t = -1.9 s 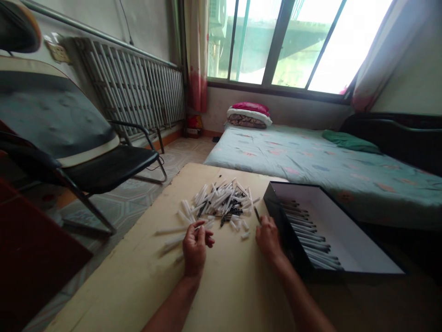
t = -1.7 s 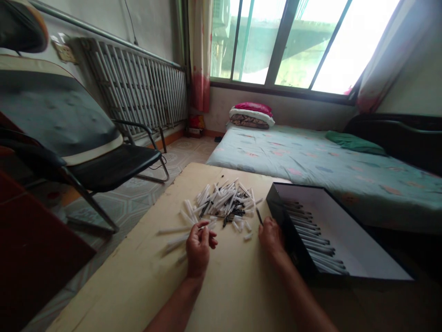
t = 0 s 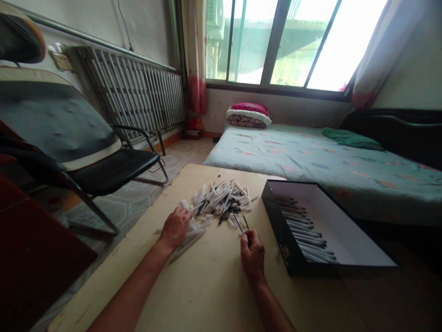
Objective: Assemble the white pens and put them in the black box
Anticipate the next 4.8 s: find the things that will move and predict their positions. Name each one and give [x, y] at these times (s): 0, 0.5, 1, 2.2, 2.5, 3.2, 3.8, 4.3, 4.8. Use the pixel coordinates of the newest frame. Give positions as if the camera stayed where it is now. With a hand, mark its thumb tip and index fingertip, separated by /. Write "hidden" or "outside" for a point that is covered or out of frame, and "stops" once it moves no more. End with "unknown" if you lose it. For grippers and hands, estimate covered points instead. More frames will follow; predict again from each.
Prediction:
white pen barrel: [189, 211] [194, 209] [202, 219] [201, 220] [217, 229] [205, 223] [208, 225] [211, 225] [216, 226]
thin black ink refill: [239, 225] [237, 226] [227, 236] [225, 237] hidden hidden hidden hidden hidden
left hand: [187, 220]/[194, 222] [201, 212]/[200, 209] [196, 215]/[195, 214] [201, 217]/[198, 218] [216, 226]/[215, 225] [202, 223]/[204, 221] [203, 223]/[205, 221] [209, 223]/[209, 222] [215, 226]/[216, 225]
right hand: [245, 234]/[243, 238] [244, 237]/[242, 238] [239, 250]/[235, 246] [238, 250]/[235, 249] [239, 247]/[236, 241] [232, 242]/[228, 244] [219, 225]/[221, 221] [234, 230]/[235, 232] [235, 237]/[236, 235]

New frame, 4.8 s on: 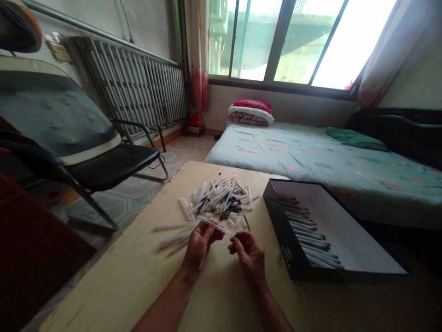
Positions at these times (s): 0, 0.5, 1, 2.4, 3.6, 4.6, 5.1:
right hand: [235, 238]/[237, 236] [235, 238]/[237, 236] [237, 238]/[236, 236] [237, 235]/[234, 246] [236, 236]/[233, 244] [239, 235]/[234, 250] [239, 236]/[234, 238]

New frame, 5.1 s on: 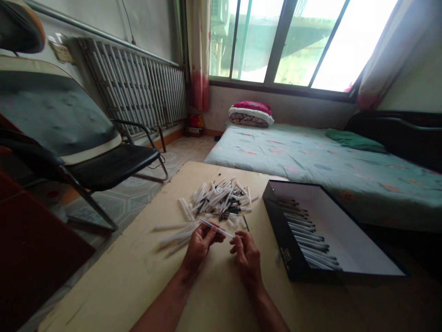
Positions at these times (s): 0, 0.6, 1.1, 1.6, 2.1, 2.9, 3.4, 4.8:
white pen barrel: [218, 229] [217, 229] [246, 225] [244, 225] [228, 240] [220, 238] [222, 238] [300, 218]
translucent pen cap: hidden hidden hidden [227, 221] [208, 222] [213, 228] [216, 230] hidden
left hand: [218, 229]/[218, 228] [219, 230]/[220, 229] [227, 231]/[233, 226] [227, 229]/[233, 229] [208, 221]/[209, 223] [214, 223]/[216, 230] [216, 224]/[218, 229] [202, 218]/[206, 218]
right hand: [238, 237]/[234, 239] [234, 240]/[232, 236] [248, 234]/[244, 235] [246, 235]/[242, 237] [231, 247]/[229, 244] [227, 248]/[221, 249] [228, 246]/[222, 254] [305, 221]/[301, 220]

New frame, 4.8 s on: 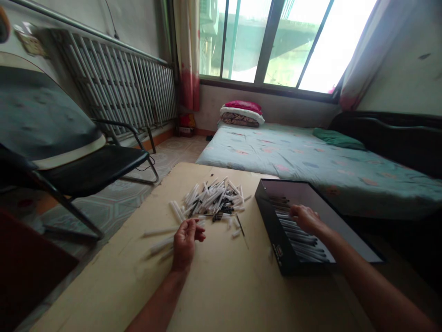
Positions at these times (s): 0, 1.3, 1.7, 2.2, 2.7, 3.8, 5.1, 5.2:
white pen barrel: hidden hidden hidden [217, 201] [215, 214] [194, 222] [197, 223] [198, 223]
thin black ink refill: [241, 228] hidden hidden hidden hidden [223, 229] hidden hidden
left hand: [194, 221]/[198, 221] [188, 222]/[190, 220] [190, 222]/[191, 220] [190, 221]/[191, 220] [206, 227]/[208, 221] [193, 220]/[193, 220] [196, 224]/[197, 222] [196, 225]/[197, 222]
right hand: [295, 218]/[291, 217] [233, 219]/[228, 216] [228, 217]/[225, 216] [216, 202]/[221, 202] [217, 224]/[219, 230] [234, 241]/[231, 241] [244, 222]/[239, 220] [242, 218]/[237, 216]

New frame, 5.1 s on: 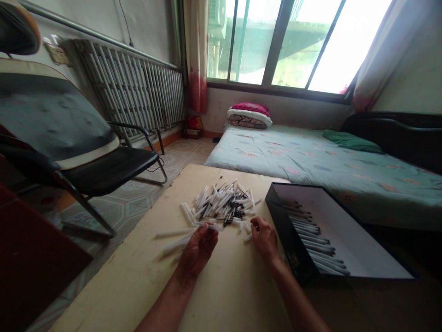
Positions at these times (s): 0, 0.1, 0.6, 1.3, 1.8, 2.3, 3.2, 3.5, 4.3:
white pen barrel: [209, 226] [210, 226] [211, 227] [209, 227] [211, 227] [216, 229] stops
small black pen tip: hidden hidden hidden [229, 217] [229, 231] [233, 240] [236, 240] [235, 239] hidden
left hand: [207, 227]/[209, 224] [208, 228]/[209, 225] [209, 227]/[210, 224] [208, 226]/[209, 225] [210, 226]/[211, 225] [219, 230]/[219, 229] [223, 233]/[222, 231] stops
right hand: [255, 226]/[251, 223] [254, 222]/[248, 220] [250, 229]/[250, 226] [233, 227]/[227, 227] [231, 231]/[228, 230] [236, 243]/[236, 240] [238, 240]/[236, 253] [238, 241]/[235, 241] [236, 241]/[233, 241]

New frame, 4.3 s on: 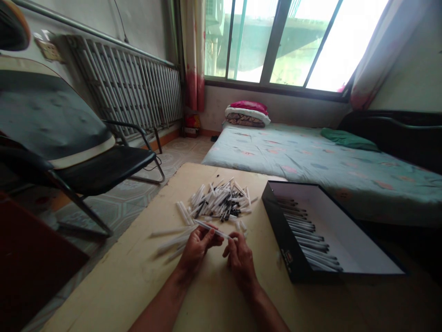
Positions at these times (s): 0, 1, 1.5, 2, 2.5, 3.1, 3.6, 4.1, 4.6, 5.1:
white pen barrel: [212, 230] [212, 229] [212, 229] [212, 229] [212, 229] [231, 227] [233, 225] [227, 231] [214, 238] [214, 239]
translucent pen cap: hidden hidden hidden hidden hidden hidden [210, 211] [208, 219] [202, 228] [208, 232]
left hand: [216, 231]/[216, 229] [217, 230]/[216, 229] [216, 231]/[216, 229] [216, 231]/[215, 229] [216, 231]/[216, 230] [218, 231]/[216, 228] [210, 220]/[212, 220] [210, 220]/[208, 218] [202, 221]/[203, 222] [207, 225]/[210, 223]
right hand: [231, 239]/[227, 240] [231, 239]/[227, 242] [232, 239]/[228, 250] [232, 240]/[228, 252] [231, 240]/[228, 252] [236, 237]/[231, 235] [237, 236]/[233, 236] [235, 243]/[229, 242] [224, 251]/[220, 251] [223, 250]/[219, 252]

